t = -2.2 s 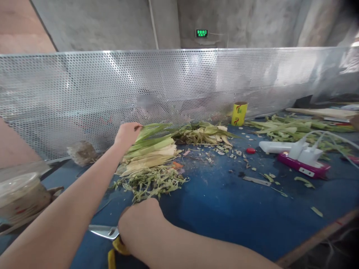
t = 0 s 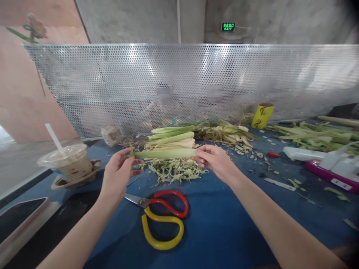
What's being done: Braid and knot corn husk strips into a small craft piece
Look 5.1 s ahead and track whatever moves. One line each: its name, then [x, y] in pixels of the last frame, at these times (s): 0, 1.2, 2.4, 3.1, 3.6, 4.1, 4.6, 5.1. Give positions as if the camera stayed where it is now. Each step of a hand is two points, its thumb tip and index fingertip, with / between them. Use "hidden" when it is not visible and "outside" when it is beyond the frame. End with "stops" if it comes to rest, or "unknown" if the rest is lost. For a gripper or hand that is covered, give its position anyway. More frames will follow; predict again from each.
long green corn husk: [165, 154] [180, 217] [194, 216] [188, 217] [189, 217] [182, 212] [179, 212] [173, 216]
left hand: [134, 157]/[134, 150] [178, 177]/[176, 186] [177, 182]/[172, 192] [174, 184]/[169, 191] [172, 184]/[168, 191] [174, 179]/[173, 183] [177, 182]/[175, 191] [178, 187]/[176, 193]
right hand: [195, 151]/[198, 154] [180, 175]/[185, 183] [183, 185]/[192, 187] [182, 187]/[190, 186] [182, 188]/[189, 187] [181, 179]/[189, 183] [176, 178]/[181, 183] [175, 180]/[180, 186]

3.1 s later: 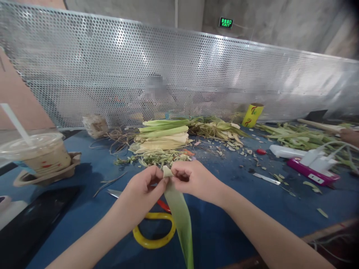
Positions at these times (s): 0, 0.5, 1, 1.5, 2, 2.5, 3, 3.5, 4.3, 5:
long green corn husk: [181, 215] [183, 215] [175, 210] [172, 210] [165, 215] [172, 213] [179, 220] [178, 225] [177, 232] [178, 231]
left hand: [167, 180]/[160, 188] [164, 180]/[159, 188] [167, 174]/[166, 178] [171, 178]/[167, 188] [172, 183]/[169, 190] [169, 173]/[166, 189] [170, 178]/[179, 190] [170, 183]/[179, 192] [169, 188]/[179, 193] [167, 184]/[172, 195]
right hand: [176, 183]/[184, 182] [176, 184]/[183, 183] [175, 175]/[184, 178] [170, 174]/[175, 179] [169, 176]/[174, 182] [173, 178]/[184, 182] [171, 182]/[175, 189] [173, 189]/[169, 198] [178, 193]/[174, 203] [181, 194]/[178, 202]

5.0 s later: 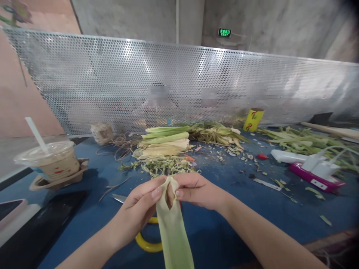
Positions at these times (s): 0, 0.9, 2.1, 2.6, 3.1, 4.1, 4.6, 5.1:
long green corn husk: [174, 230] [170, 201] [165, 193] [189, 164] [233, 138] [214, 154] [203, 177] [203, 177]
left hand: [166, 188]/[171, 198] [171, 178]/[166, 178] [168, 178]/[165, 182] [177, 201]/[181, 216] [170, 179]/[164, 188] [174, 190]/[170, 183] [153, 191]/[167, 164] [157, 194]/[170, 166]
right hand: [178, 197]/[175, 204] [173, 173]/[174, 177] [169, 178]/[173, 174] [193, 148]/[195, 148] [222, 131]/[226, 133] [211, 150]/[207, 148] [188, 145]/[187, 145] [174, 130]/[175, 126]

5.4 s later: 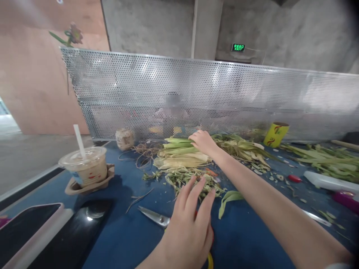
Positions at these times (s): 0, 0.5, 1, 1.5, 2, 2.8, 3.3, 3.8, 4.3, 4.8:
wide green corn husk: hidden [182, 139] [175, 135] [184, 169] [194, 181] [205, 193] [238, 233] [259, 232] [239, 242] [231, 242]
narrow green corn husk: hidden [181, 133] [172, 127] [179, 145] [200, 124] [178, 143] hidden hidden hidden hidden
left hand: [199, 221]/[216, 193] [201, 223]/[217, 197] [194, 194]/[194, 181] [176, 173]/[174, 173] [190, 181]/[184, 184] [200, 193]/[193, 189] [217, 210]/[208, 190] [222, 225]/[252, 218] [220, 205]/[211, 199] [218, 203]/[207, 198]
right hand: [191, 144]/[190, 139] [191, 135]/[192, 131] [190, 135]/[188, 134] [201, 159]/[201, 160] [207, 129]/[207, 127] [186, 142]/[182, 148] [205, 181]/[210, 179] [227, 184]/[224, 183] [218, 194]/[220, 195] [219, 198]/[218, 193]

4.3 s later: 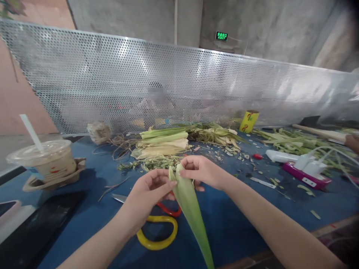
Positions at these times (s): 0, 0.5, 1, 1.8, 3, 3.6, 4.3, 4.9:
wide green corn husk: [191, 209] [185, 210] [188, 210] [228, 131] [209, 140] [211, 138] [266, 119] [226, 164]
thin pale corn husk strip: hidden hidden hidden [177, 206] [177, 179] [182, 179] [232, 127] hidden
left hand: [179, 182]/[174, 178] [178, 181]/[171, 179] [176, 178]/[169, 185] [179, 197]/[169, 203] [174, 172]/[169, 177] [175, 171]/[170, 175] [231, 126]/[228, 126] [190, 169]/[186, 181]
right hand: [178, 173]/[183, 174] [178, 176]/[181, 173] [177, 176]/[183, 173] [248, 122]/[245, 122] [224, 131]/[227, 130] [225, 131]/[228, 130] [284, 124]/[288, 126] [227, 133]/[225, 131]

